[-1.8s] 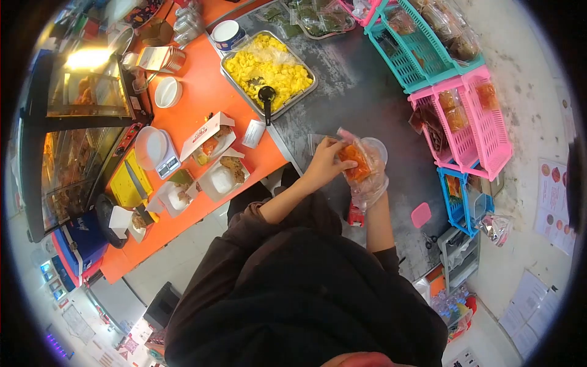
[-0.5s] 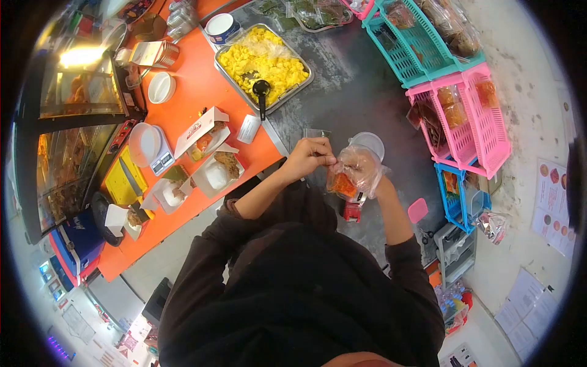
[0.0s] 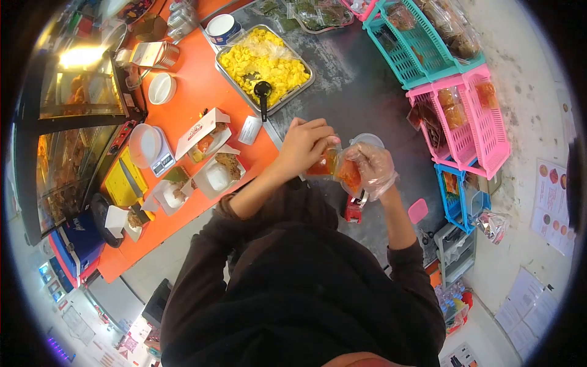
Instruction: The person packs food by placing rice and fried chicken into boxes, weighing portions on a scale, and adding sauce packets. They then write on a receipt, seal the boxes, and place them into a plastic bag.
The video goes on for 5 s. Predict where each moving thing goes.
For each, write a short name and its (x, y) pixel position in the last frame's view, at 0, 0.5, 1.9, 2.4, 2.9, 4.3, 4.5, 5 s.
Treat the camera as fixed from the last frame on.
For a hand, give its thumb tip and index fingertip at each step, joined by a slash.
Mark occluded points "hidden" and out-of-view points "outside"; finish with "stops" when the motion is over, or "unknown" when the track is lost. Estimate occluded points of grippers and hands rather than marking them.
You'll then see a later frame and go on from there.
orange sauce packet: (320, 165) (305, 189) (298, 207) (254, 151) (244, 159) hidden hidden hidden
orange sauce packet: (348, 172) (338, 202) (337, 210) (420, 143) (482, 121) stops
left hand: (334, 143)/(329, 140) (320, 190)/(326, 186) (307, 197)/(311, 194) (249, 141)/(250, 142) (224, 152)/(233, 151) (197, 287)/(198, 280) (197, 276)/(201, 269) (157, 240)/(158, 234)
right hand: (353, 156)/(350, 156) (335, 195)/(333, 191) (327, 203)/(322, 201) (438, 140)/(437, 129) (357, 135)/(355, 121) (130, 241)/(131, 238) (126, 246)/(124, 242) (137, 223)/(133, 217)

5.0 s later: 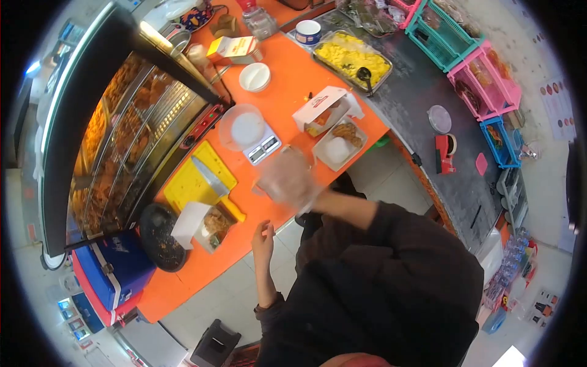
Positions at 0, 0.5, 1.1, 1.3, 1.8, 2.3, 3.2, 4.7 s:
short white receipt: (354, 107) (349, 103) (376, 98) (355, 102) (271, 253) (217, 259) (223, 254) (248, 218)
white order receipt: hidden hidden (386, 95) (386, 102) (371, 115) (394, 125) (390, 137) (359, 122)
left hand: (272, 226)/(270, 222) (395, 135)/(400, 139) (389, 98)/(381, 95) (372, 99)/(353, 95) (271, 249)/(259, 247) (222, 259)/(208, 253) (226, 250)/(216, 250) (371, 170)/(365, 158)
right hand: (268, 186)/(264, 178) (361, 101)/(355, 87) (390, 100)/(387, 96) (390, 114)/(386, 109) (369, 106)/(377, 100) (395, 116)/(395, 113) (395, 135)/(397, 123) (360, 122)/(355, 115)

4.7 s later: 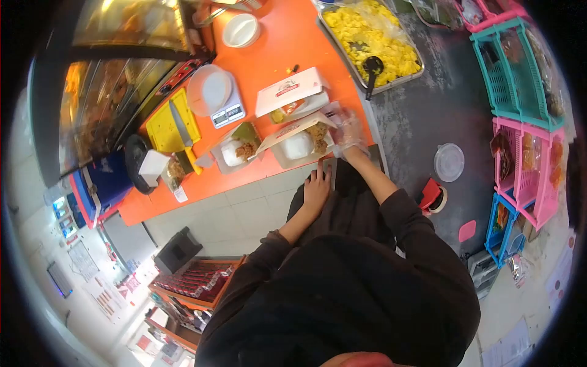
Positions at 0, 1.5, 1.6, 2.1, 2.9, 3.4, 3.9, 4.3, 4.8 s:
long receipt with dense print: hidden hidden hidden (220, 330) (190, 334) (168, 331) stops
receipt with QR code: hidden hidden hidden hidden (188, 322) (177, 329) (176, 329) (168, 322) (171, 324)
left hand: (327, 181)/(327, 165) (196, 317)/(198, 316) (205, 319)/(206, 319) (225, 331)/(230, 330) (211, 332)/(216, 334) (177, 322)/(180, 322) (177, 325)/(179, 327) (174, 327)/(175, 326) (178, 330)/(178, 327)
right hand: (339, 124)/(338, 113) (164, 311)/(166, 309) (163, 310)/(164, 310) (160, 295)/(162, 293) (182, 318)/(184, 319) (175, 328)/(177, 329) (173, 330)/(174, 331) (172, 325)/(176, 324) (174, 328)/(176, 326)

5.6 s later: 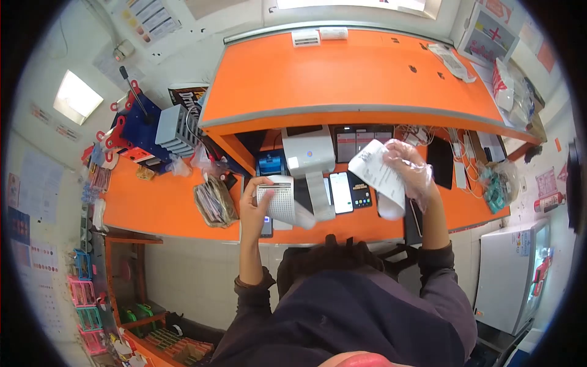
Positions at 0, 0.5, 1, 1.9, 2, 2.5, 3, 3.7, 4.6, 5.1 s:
long receipt with dense print: (280, 202) (378, 100) (399, 86) (381, 65) (378, 61) (390, 42) hidden hidden hidden hidden
receipt with QR code: (379, 174) (419, 112) (435, 141) (448, 188) (457, 198) (404, 184) (134, 325) (139, 365) hidden hidden
left hand: (276, 193)/(273, 184) (343, 112)/(355, 94) (391, 62)/(379, 60) (377, 62)/(366, 33) (373, 57)/(365, 31) (392, 188)/(410, 137) (140, 341)/(111, 329) outside unknown
right hand: (396, 151)/(394, 145) (426, 99)/(427, 94) (443, 135)/(444, 127) (465, 178)/(461, 175) (473, 190)/(469, 186) (417, 192)/(426, 177) (133, 290)/(134, 282) (122, 359)/(122, 361) outside outside

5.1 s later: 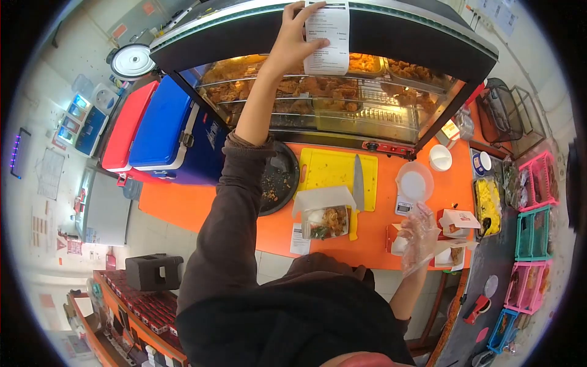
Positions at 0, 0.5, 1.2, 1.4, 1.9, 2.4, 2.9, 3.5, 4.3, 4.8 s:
white order receipt: (460, 259) (460, 259) (460, 259) (460, 259) (460, 259) (460, 259) (460, 259) (460, 259) (460, 259) (444, 250)
receipt with QR code: (327, 39) (328, 36) (335, 35) (334, 33) (343, 34) (344, 38) (344, 38) hidden hidden hidden
red tape dispenser: (477, 309) (477, 309) (477, 309) (477, 309) (477, 309) (477, 309) (477, 309) (477, 309) (479, 302) (495, 315)
left hand: (330, 43)/(326, 7) (320, 17)/(320, 3) (334, 5)/outside (338, 17)/(338, 9) (342, 21)/(340, 9) (471, 274)/(482, 259) (497, 297)/(506, 287) (510, 296)/(517, 284) (457, 275)/(449, 273) (440, 258)/(434, 262)
right hand: (412, 215)/(419, 205) (429, 228)/(434, 219) (425, 233)/(425, 225) (426, 236)/(426, 228) (437, 243)/(434, 234) (488, 270)/(495, 257) (504, 296)/(504, 291) (510, 294)/(514, 288) (483, 306)/(490, 308) (494, 334)/(493, 339)

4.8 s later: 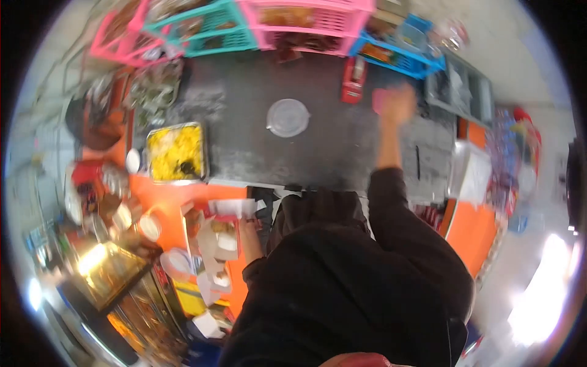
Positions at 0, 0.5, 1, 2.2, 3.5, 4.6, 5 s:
white order receipt: (233, 208) (239, 187) (227, 166) (220, 167) stops
black pen: (417, 162) (385, 165) (225, 162) (238, 162) (244, 164) (250, 158) (251, 163)
left hand: (242, 212)/(250, 213) (251, 188)/(222, 189) (248, 170)/(220, 162) (236, 171)/(217, 166) stops
right hand: (391, 91)/(402, 89) (385, 162)/(391, 146) (232, 143)/(230, 155) (230, 156)/(234, 158) (238, 160)/(243, 162) (246, 151)/(250, 156) (246, 159)/(251, 162)

